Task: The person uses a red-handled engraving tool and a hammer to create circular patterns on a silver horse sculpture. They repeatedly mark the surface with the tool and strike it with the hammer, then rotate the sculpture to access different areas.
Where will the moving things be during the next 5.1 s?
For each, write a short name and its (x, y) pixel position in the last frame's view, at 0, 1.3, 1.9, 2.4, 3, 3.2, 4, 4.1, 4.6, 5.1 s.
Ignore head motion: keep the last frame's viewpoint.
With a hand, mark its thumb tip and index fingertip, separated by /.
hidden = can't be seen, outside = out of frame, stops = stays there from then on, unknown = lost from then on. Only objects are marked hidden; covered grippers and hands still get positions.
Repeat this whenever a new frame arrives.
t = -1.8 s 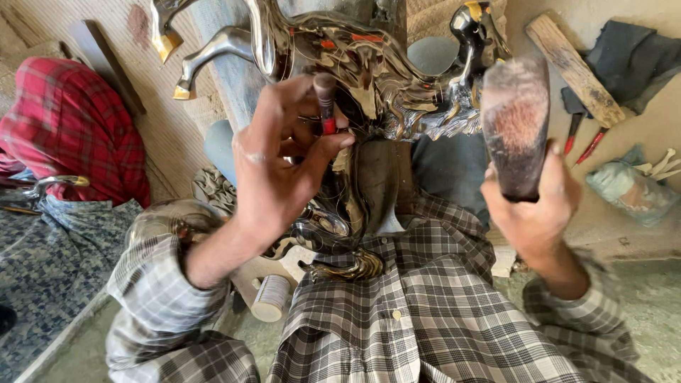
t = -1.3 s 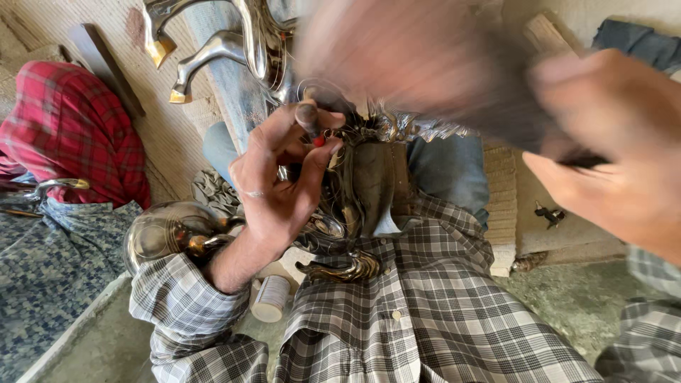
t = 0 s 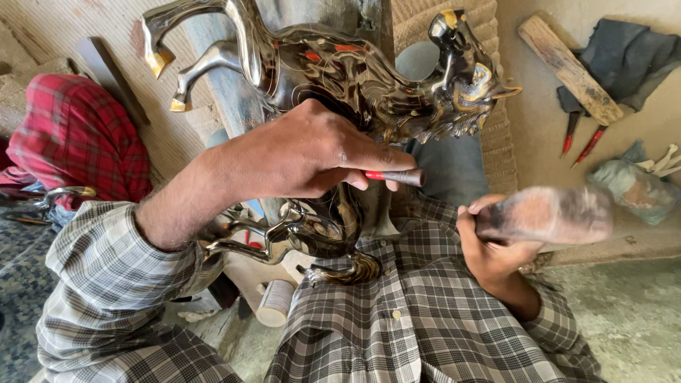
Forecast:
red-handled engraving tool: (392, 176) (401, 151) (288, 143) hidden hidden hidden (383, 133) (377, 118) (382, 119) (314, 117)
dark wooden mallet: (543, 218) (515, 152) (448, 119) (320, 161) (388, 108) (414, 111) (450, 137) (469, 128) (503, 102) (445, 97)
left hand: (367, 178)/(413, 167) (366, 164)/(409, 137) (318, 143)/(267, 119) (293, 183)/(266, 148) (311, 149)/(289, 148) (321, 144)/(303, 136) (364, 143)/(393, 110) (366, 139)/(394, 96) (358, 140)/(383, 97) (330, 120)/(313, 103)
right hand: (470, 204)/(531, 188) (468, 196)/(525, 153) (486, 155)/(506, 119) (469, 146)/(428, 143) (517, 125)/(458, 88) (518, 134)/(474, 86) (462, 182)/(488, 136) (464, 183)/(497, 128) (480, 169)/(513, 118) (488, 145)/(506, 98)

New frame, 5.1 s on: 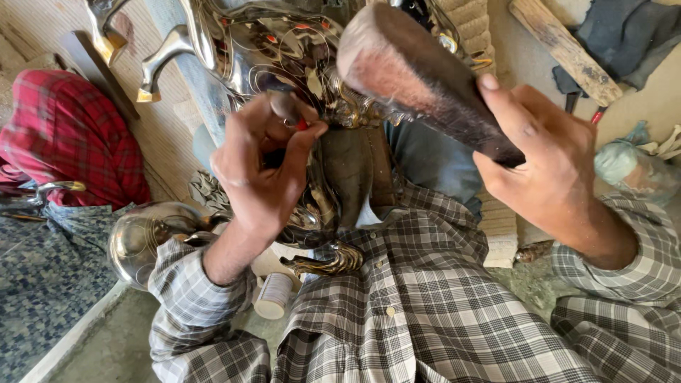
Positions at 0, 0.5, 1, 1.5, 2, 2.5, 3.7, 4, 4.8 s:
red-handled engraving tool: (292, 114) (312, 114) (333, 114) (377, 123) (382, 127) (375, 106) (387, 125) (353, 91) (343, 88)
dark wooden mallet: (426, 85) (391, 91) (426, 97) (488, 114) (451, 131) (454, 129) (478, 134) (565, 100) (490, 57)
left hand: (310, 116)/(287, 99) (313, 129)/(276, 122) (337, 123)/(337, 91) (354, 140)/(386, 110) (351, 134)/(396, 111) (355, 122)/(383, 90) (345, 124)/(389, 109) (343, 114)/(362, 73) (334, 108)/(332, 72)
right hand: (477, 133)/(484, 81) (488, 115)/(492, 112) (489, 134)/(504, 84) (466, 167)/(508, 121) (455, 178)/(492, 129) (455, 181)/(489, 127) (454, 180)/(498, 141) (485, 159)/(572, 121) (501, 112)/(497, 59)

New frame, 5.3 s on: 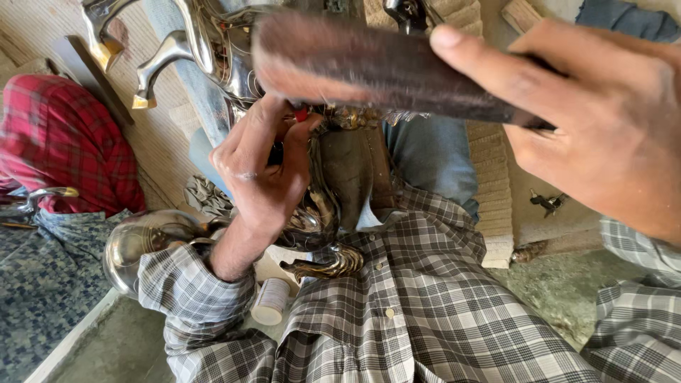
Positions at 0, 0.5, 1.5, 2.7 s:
red-handled engraving tool: (298, 112) hidden hidden (389, 134)
dark wooden mallet: (399, 72) (368, 65) (365, 127) (574, 183)
left hand: (302, 110)/(295, 82) (294, 138)/(280, 146) (298, 131)/(284, 124) (362, 146)/(408, 120)
right hand: (505, 98)/(481, 34) (514, 98)/(443, 70) (499, 107)/(450, 92) (466, 188)/(527, 172)

